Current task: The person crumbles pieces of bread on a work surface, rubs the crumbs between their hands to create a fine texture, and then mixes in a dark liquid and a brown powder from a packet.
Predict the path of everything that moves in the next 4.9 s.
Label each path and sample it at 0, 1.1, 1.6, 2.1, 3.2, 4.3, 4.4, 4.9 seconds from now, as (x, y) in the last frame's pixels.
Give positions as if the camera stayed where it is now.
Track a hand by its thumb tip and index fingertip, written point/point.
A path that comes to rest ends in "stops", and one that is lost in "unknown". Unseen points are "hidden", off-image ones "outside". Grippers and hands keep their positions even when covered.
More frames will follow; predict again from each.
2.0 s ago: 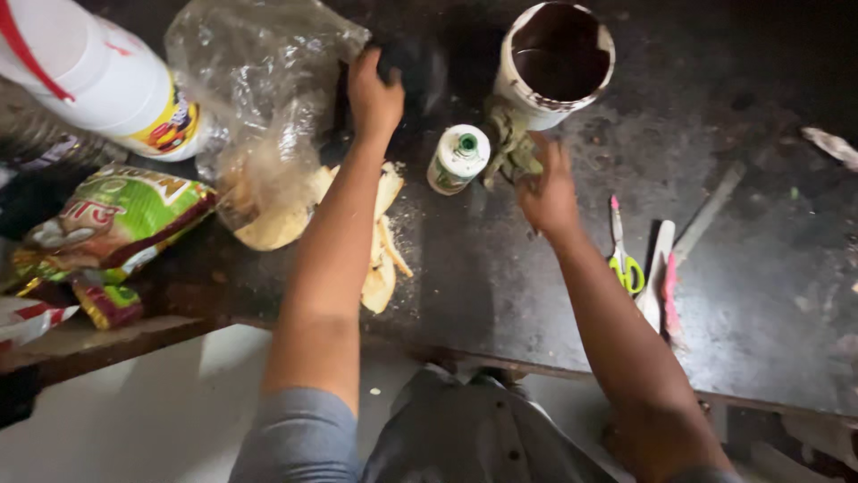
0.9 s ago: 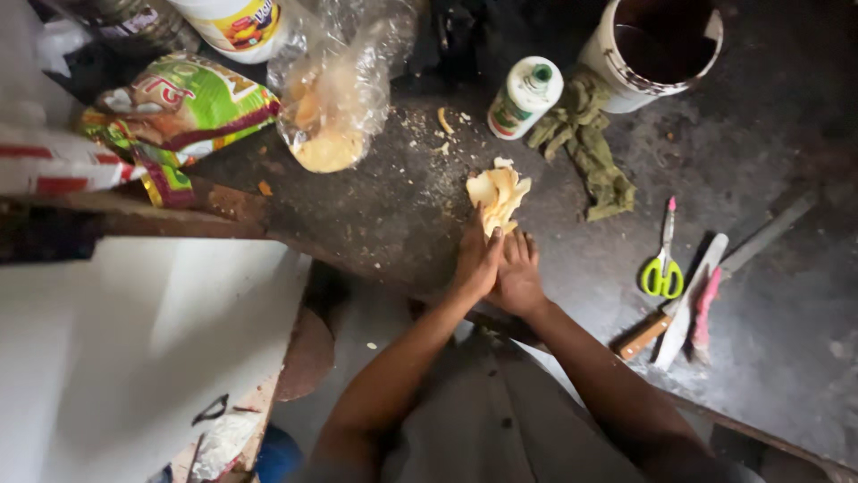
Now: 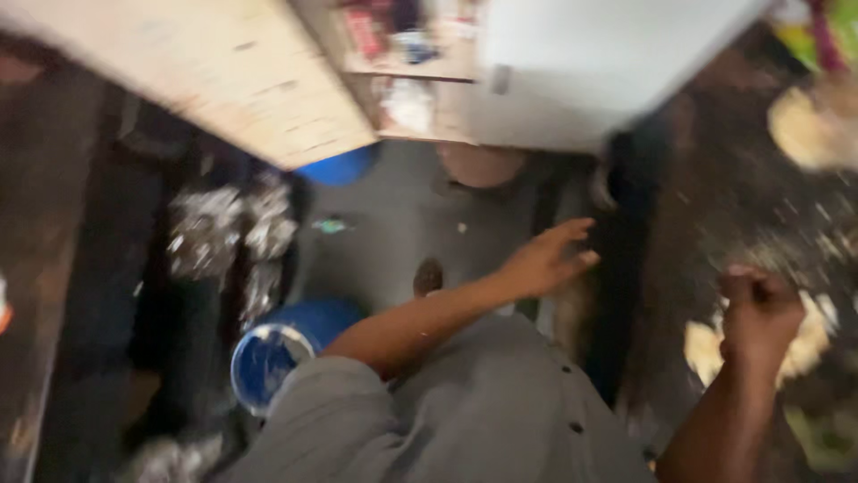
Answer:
left hand: (591, 259)/(585, 220) (289, 211)/(232, 191) (299, 232)/(260, 229) (287, 244)/(252, 240) (87, 205)/(79, 196) (48, 188)/(23, 198) (51, 188)/(25, 198) (44, 188)/(17, 197)
right hand: (733, 281)/(732, 277) (249, 147)/(233, 164) (277, 214)/(246, 191) (271, 239)/(244, 229) (102, 202)/(70, 178) outside outside outside

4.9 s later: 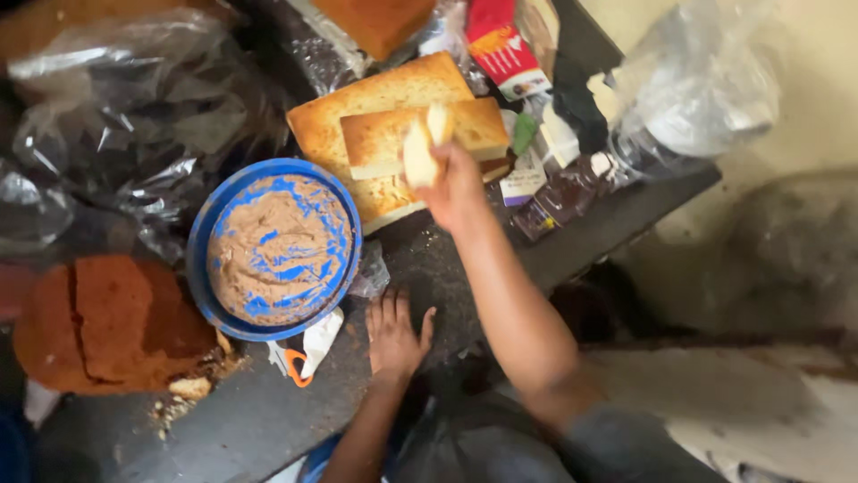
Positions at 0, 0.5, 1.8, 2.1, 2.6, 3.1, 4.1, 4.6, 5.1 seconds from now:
handful of pale bread pieces: (425, 148) (558, 417) outside outside outside outside hidden hidden hidden
left hand: (434, 312)/(404, 287) (514, 375)/(507, 348) outside outside outside outside outside outside outside
right hand: (439, 150)/(424, 124) (565, 425)/(546, 382) outside outside outside outside outside outside outside

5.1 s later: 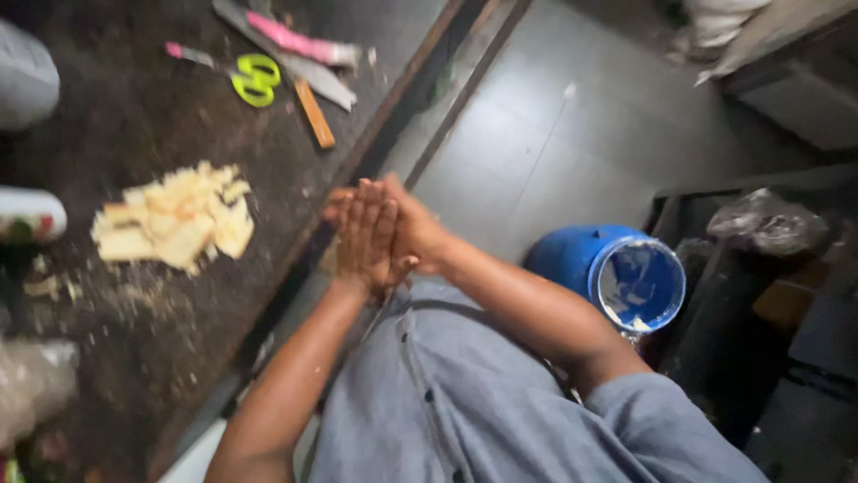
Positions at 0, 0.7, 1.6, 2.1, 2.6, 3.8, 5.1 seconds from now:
left hand: (413, 254)/(383, 193) (534, 294)/(508, 249) (556, 300)/(548, 261) (539, 320)/(540, 284) (540, 292)/(537, 265) (691, 138)/(685, 126) (773, 133)/(765, 135)
right hand: (378, 179)/(330, 201) (516, 269)/(487, 282) (566, 300)/(543, 286) (549, 320)/(534, 306) (544, 290)/(534, 276) (695, 161)/(668, 161) (783, 212)/(767, 220)

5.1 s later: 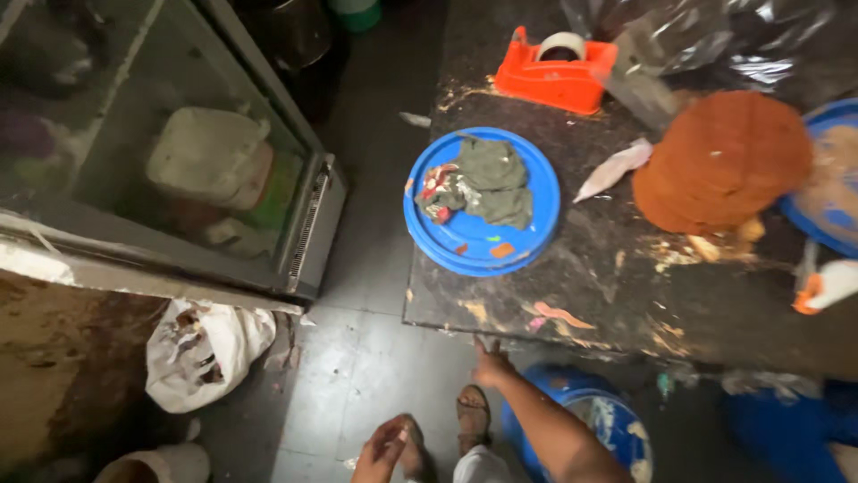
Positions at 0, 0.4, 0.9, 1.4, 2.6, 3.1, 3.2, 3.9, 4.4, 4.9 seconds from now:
large clear plastic bag: hidden hidden (454, 350) (442, 399) (328, 406) (441, 447) (438, 462) (486, 460) outside (455, 456)
dark brown cake chunk: hidden hidden hidden outside hidden (274, 482) (268, 479) (226, 458) outside outside
left hand: (405, 433)/(400, 415) (381, 447)/(376, 431) (375, 431)/(381, 412) (395, 418)/(402, 372) (255, 345)/(270, 334) outside outside (269, 405)/(345, 400) (336, 421)/(411, 421) (339, 425)/(405, 417)
right hand: (464, 350)/(469, 343) (475, 301)/(479, 292) (486, 363)/(483, 345) (470, 404)/(466, 399) (288, 438)/(284, 428) (318, 409)/(316, 387) (316, 372)/(304, 349) outside outside outside

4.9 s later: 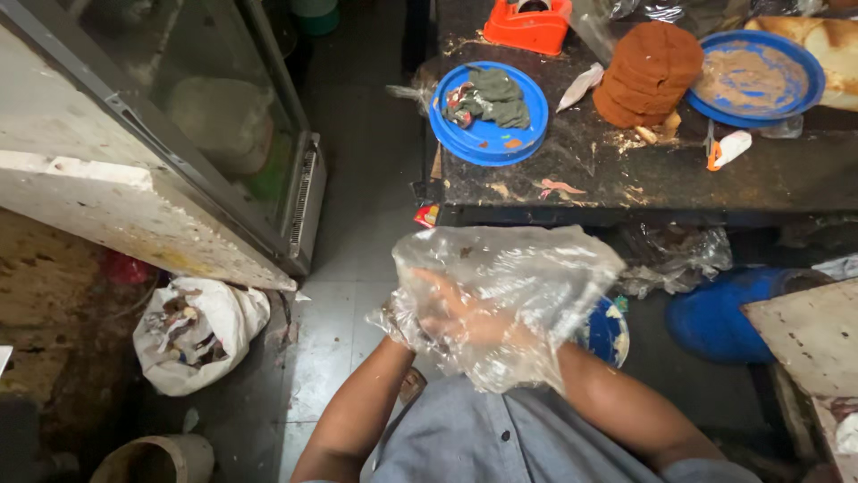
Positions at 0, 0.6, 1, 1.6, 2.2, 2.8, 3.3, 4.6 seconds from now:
large clear plastic bag: (503, 302) (538, 308) (573, 358) outside (752, 329) (728, 137) hidden hidden
dark brown cake chunk: (409, 319) (423, 324) (482, 330) (718, 398) outside outside outside outside
left hand: (421, 267)/(467, 263) (447, 289)/(481, 292) (527, 316)/(550, 325) (687, 434)/(688, 440) (776, 258)/(790, 270) (847, 132)/(838, 118) outside outside
right hand: (446, 336)/(431, 305) (472, 341)/(463, 314) (539, 367)/(520, 340) (812, 459)/(766, 422) outside outside outside outside

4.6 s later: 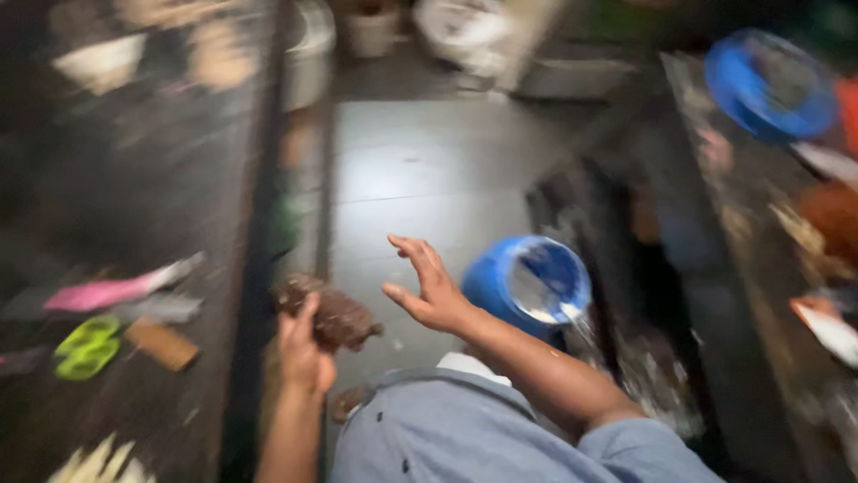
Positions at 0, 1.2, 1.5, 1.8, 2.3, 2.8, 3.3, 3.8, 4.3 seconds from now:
large clear plastic bag: hidden outside (760, 322) (576, 140) (476, 107) outside stops
dark brown cake chunk: (328, 313) (528, 143) (505, 143) (464, 78) outside hidden hidden hidden hidden
left hand: (311, 298)/(305, 281) (532, 115)/(537, 125) (515, 121)/(506, 131) (457, 40)/(490, 54) outside outside outside outside (554, 72)/(542, 116)
right hand: (386, 291)/(389, 240) outside outside (591, 37)/(569, 28) (454, 7)/(456, 1) outside outside outside (501, 72)/(550, 74)

